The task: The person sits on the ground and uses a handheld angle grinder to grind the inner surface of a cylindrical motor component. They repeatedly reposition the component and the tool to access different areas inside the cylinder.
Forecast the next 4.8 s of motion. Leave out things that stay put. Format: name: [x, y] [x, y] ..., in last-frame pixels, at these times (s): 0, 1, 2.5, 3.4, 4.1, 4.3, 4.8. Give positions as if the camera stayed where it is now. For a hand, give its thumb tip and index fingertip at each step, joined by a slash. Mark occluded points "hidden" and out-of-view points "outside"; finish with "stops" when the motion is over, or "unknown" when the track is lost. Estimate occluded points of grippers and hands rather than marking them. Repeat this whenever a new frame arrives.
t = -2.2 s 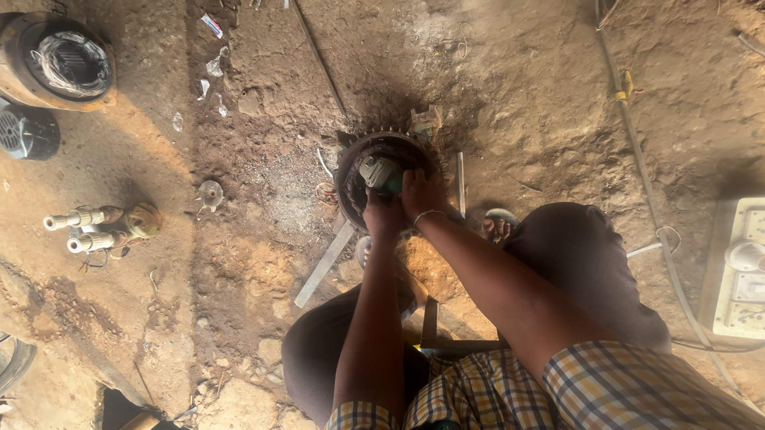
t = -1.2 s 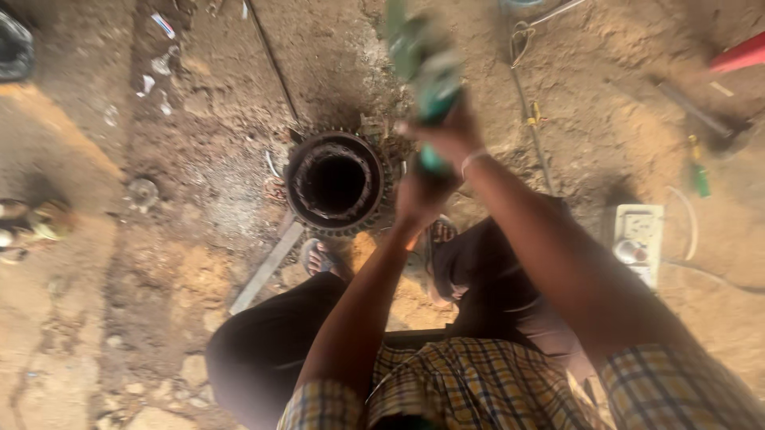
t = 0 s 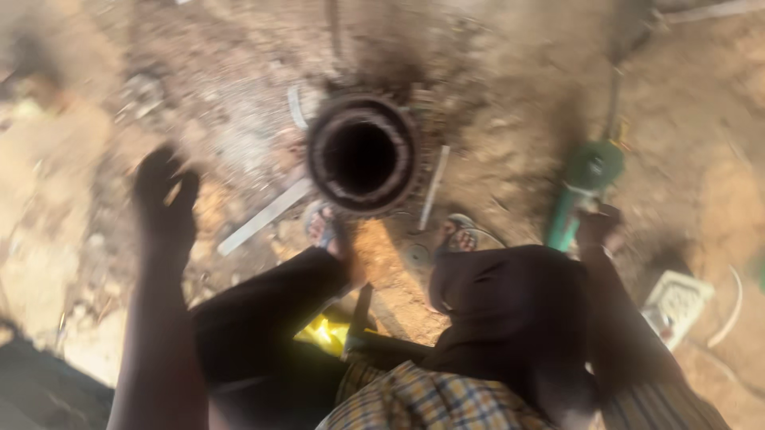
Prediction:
green angle grinder: [583, 191] [540, 180] [568, 168] [471, 175] [393, 137] [371, 138] [393, 121]
left hand: [195, 172]/[172, 144] [324, 78]/[331, 92] [352, 241]/[344, 217] [511, 235]/[469, 150] [467, 196]/[416, 143] [424, 160]/[404, 139] [445, 185]/[433, 155]
right hand: [571, 190]/[599, 190] [406, 142]/[405, 150] [540, 194]/[547, 185] [551, 155]/[479, 113] [379, 150]/[389, 113] [360, 157]/[378, 125] [402, 86]/[389, 108]

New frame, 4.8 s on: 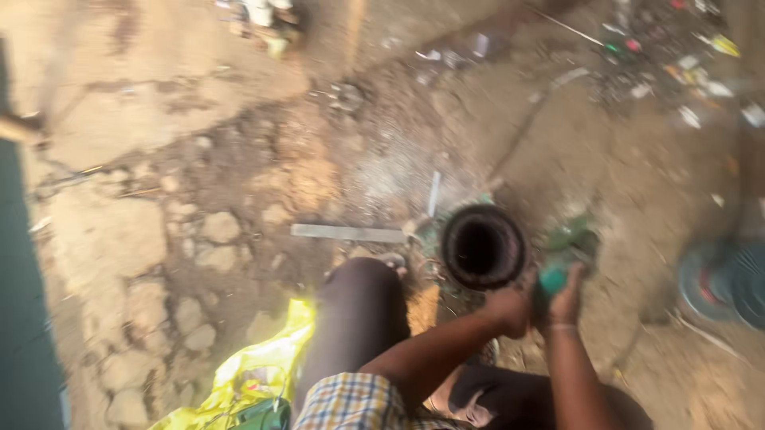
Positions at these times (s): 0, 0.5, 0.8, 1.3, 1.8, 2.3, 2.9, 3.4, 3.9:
green angle grinder: [562, 263] [577, 266] [524, 266] [498, 256] stops
left hand: [524, 322]/[523, 296] [537, 312]/[530, 301] [532, 285]/[516, 271] [507, 286]/[485, 275] [505, 284]/[486, 279] [503, 283]/[483, 275] [502, 286]/[476, 272] stops
right hand: [587, 250]/[551, 251] [567, 259]/[551, 254] [519, 280]/[540, 271] [503, 270]/[514, 266] [501, 271]/[513, 265] [502, 273]/[511, 265] [502, 274]/[511, 262] [504, 273]/[512, 262] [508, 266]/[513, 250]

